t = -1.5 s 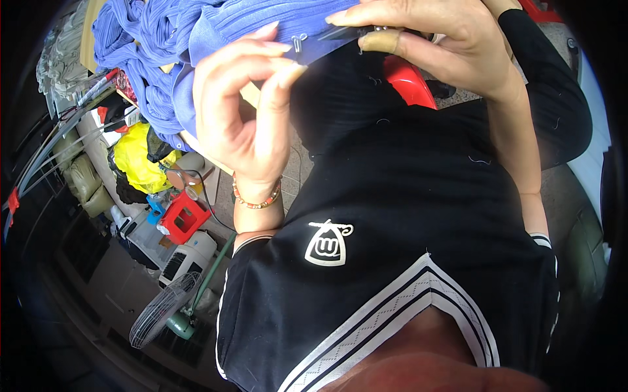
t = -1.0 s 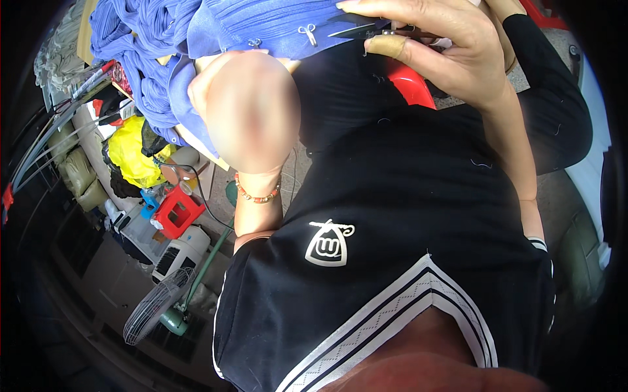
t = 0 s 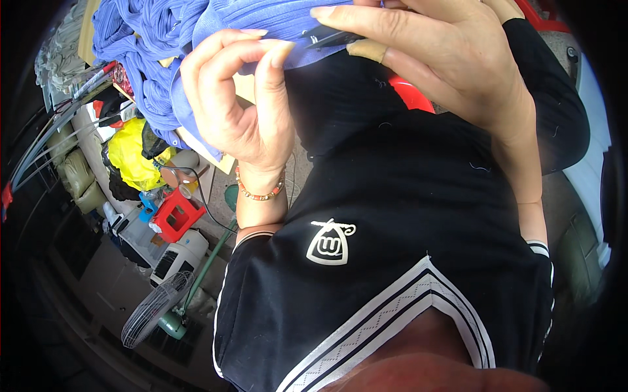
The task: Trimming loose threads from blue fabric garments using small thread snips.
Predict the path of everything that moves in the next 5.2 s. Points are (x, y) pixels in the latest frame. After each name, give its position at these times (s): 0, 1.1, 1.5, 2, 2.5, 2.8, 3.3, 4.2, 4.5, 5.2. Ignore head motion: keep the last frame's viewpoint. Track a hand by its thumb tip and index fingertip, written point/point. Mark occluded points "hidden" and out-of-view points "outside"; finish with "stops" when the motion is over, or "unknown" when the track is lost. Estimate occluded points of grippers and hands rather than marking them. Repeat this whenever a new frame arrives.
small dark thread snips: (341, 37) (468, 10) (472, 16) outside outside outside (334, 4) outside outside outside
blue ribbed garment with metal hooks: (270, 18) (292, 14) outside outside outside outside outside (268, 2) outside outside
left hand: (288, 42)/(267, 44) (285, 60)/(268, 67) (323, 39)/(314, 6) (261, 22)/(254, 6) (267, 28)/(258, 9) (271, 30)/(258, 21) (279, 22)/(270, 16) (260, 45)/(230, 24) (283, 33)/(270, 9) (269, 16)/(255, 10)
right hand: (348, 34)/(340, 14) (397, 5)/outside (416, 3)/outside (376, 10)/outside (346, 7)/outside (347, 9)/outside (346, 25)/outside (373, 19)/outside (370, 11)/outside (337, 12)/outside

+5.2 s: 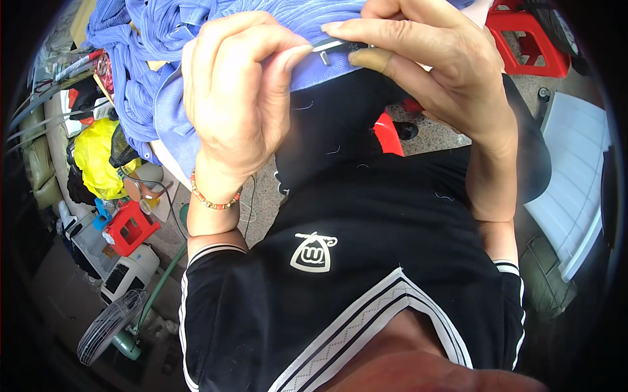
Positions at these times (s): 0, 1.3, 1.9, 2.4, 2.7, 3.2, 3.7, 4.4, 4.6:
small dark thread snips: (353, 45) (427, 52) (382, 56) (398, 57) (453, 58) (412, 44) (393, 55) (365, 63) (347, 63)
blue ribbed garment with metal hooks: (299, 16) outside (322, 11) (332, 30) (316, 33) (298, 35) (279, 48) (291, 41) (288, 46)
left hand: (300, 48)/(293, 38) (332, 44)/(334, 37) (334, 45)/(322, 38) (282, 39)/(284, 34) (232, 69)/(234, 44) (237, 83)/(227, 77) (226, 73)/(219, 62) (296, 70)/(285, 63) (288, 69)/(278, 62)
right hand: (366, 63)/(341, 20) (410, 66)/(405, 18) (380, 64)/(369, 26) (396, 73)/(389, 40) (415, 53)/(412, 16) (388, 62)/(384, 24) (391, 75)/(376, 36) (368, 82)/(343, 40) (363, 87)/(332, 43)

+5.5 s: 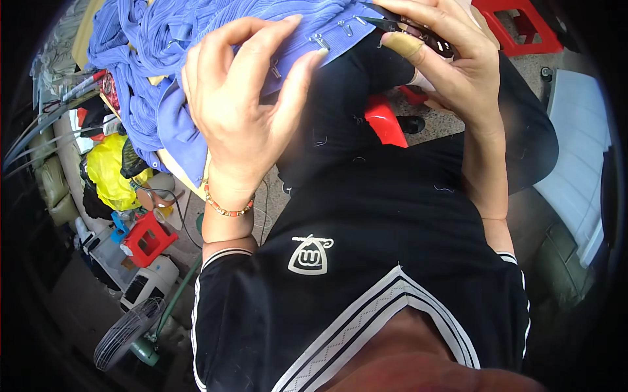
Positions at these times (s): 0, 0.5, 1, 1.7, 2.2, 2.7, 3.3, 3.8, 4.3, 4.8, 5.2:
small dark thread snips: (408, 29) (365, 36) (354, 38) (377, 24) (373, 39) (343, 39) (324, 45) (378, 9) (410, 34) (369, 33) (351, 34)
blue ribbed garment with metal hooks: (294, 20) (295, 11) (289, 20) (279, 26) (264, 43) (264, 35) (263, 38) (280, 31) (296, 10) (283, 6) (286, 1)
left hand: (302, 54)/(293, 25) (292, 33)/(283, 28) (268, 36)/(270, 26) (256, 61)/(243, 46) (232, 69)/(216, 56) (280, 65)/(273, 53) (264, 58)/(255, 54) (276, 56)/(260, 44) (297, 46)/(298, 35) (270, 39)/(266, 34) (290, 35)/(285, 30)
right hand: (385, 45)/(379, 3) (353, 51)/(345, 17) (349, 50)/(327, 18) (360, 45)/(348, 12) (358, 62)/(341, 21) (344, 61)/(318, 19) (334, 54)/(314, 27) (366, 26)/outside (391, 49)/(380, 9) (360, 55)/(347, 13) (343, 44)/(332, 15)

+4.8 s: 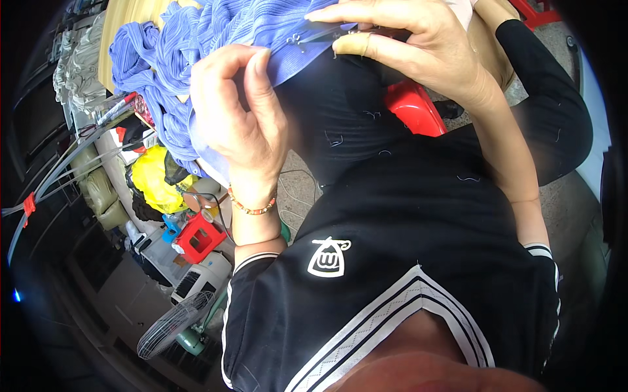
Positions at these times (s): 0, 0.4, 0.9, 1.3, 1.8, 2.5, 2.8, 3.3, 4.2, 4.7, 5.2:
small dark thread snips: (348, 29) (334, 33) (376, 7) (349, 34) (359, 34) (326, 36) (334, 27) (311, 43) outside (384, 0) (351, 14)
blue ribbed garment with metal hooks: (260, 24) (261, 18) (266, 34) (251, 54) (257, 46) (251, 50) (247, 52) (244, 47) (266, 16) (273, 5) (263, 7)
left hand: (263, 54)/(257, 51) (277, 47)/(269, 45) (251, 91)/(239, 90) (251, 105)/(245, 102) (266, 80)/(253, 70) (260, 75)/(251, 72) (259, 80)/(251, 77) (254, 77)/(248, 75) (292, 52)/(269, 37) (280, 38)/(275, 32) (266, 34)/(259, 37)
right hand: (348, 53)/(318, 15) (332, 44)/(308, 20) (368, 35)/outside (340, 61)/(311, 26) (358, 54)/(323, 25) (330, 58)/(288, 19) (337, 51)/(293, 13) (317, 60)/(278, 27) (359, 13)/outside (353, 28)/outside (338, 30)/outside

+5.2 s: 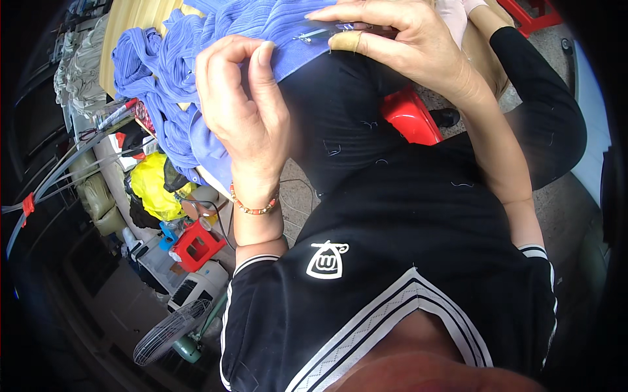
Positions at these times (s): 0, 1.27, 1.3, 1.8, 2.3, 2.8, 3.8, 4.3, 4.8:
small dark thread snips: (348, 27) (380, 19) (383, 19) (391, 17) (381, 21) (356, 39) (369, 43) (373, 48) (352, 51)
blue ribbed garment with metal hooks: (265, 20) (266, 28) (267, 27) (273, 24) (264, 36) (248, 66) (261, 49) (275, 41) (263, 37)
left hand: (267, 46)/(261, 49) (300, 64)/(278, 47) (296, 62)/(278, 45) (293, 79)/(290, 78) (251, 99)/(237, 92) (253, 119)/(245, 113) (291, 89)/(269, 67) (286, 71)/(281, 61) (291, 61)/(281, 58)
right hand: (335, 43)/(317, 12) (356, 40)/(336, 4) (358, 38)/(339, 3) (376, 36)/outside (359, 40)/(342, 9) (352, 60)/(324, 30) (355, 66)/(331, 27) (357, 70)/(335, 32) (343, 63)/(319, 26)

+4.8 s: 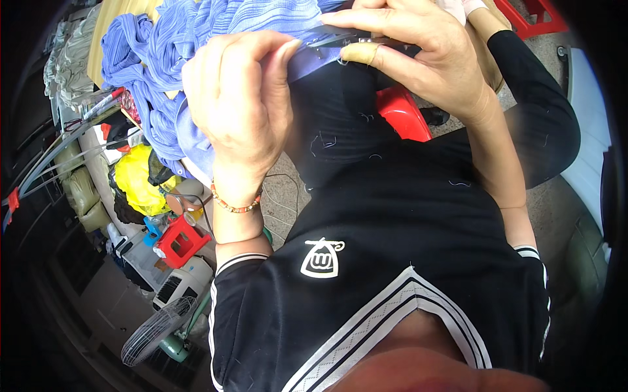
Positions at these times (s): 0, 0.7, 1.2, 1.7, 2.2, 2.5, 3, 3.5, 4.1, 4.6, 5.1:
small dark thread snips: (358, 38) (373, 28) (409, 19) (394, 25) (323, 32) (296, 43) outside (449, 2) outside outside hidden
blue ribbed garment with metal hooks: (265, 18) (273, 23) (279, 23) (263, 20) (235, 34) (229, 35) (272, 26) outside outside (318, 9) (297, 22)
left hand: (292, 45)/(283, 41) (245, 41)/(246, 35) (307, 77)/(266, 53) (280, 50)/(270, 42) (244, 56)/(238, 52) (249, 53)/(242, 52) (302, 71)/(266, 39) outside outside (285, 31)/outside (262, 64)/(271, 38)
right hand: (347, 50)/(325, 11) (364, 42)/(347, 6) (384, 35)/outside (371, 44)/(356, 3) (318, 47)/(293, 18) (303, 58)/(277, 34) (343, 5)/outside (423, 14)/outside (391, 5)/outside outside outside

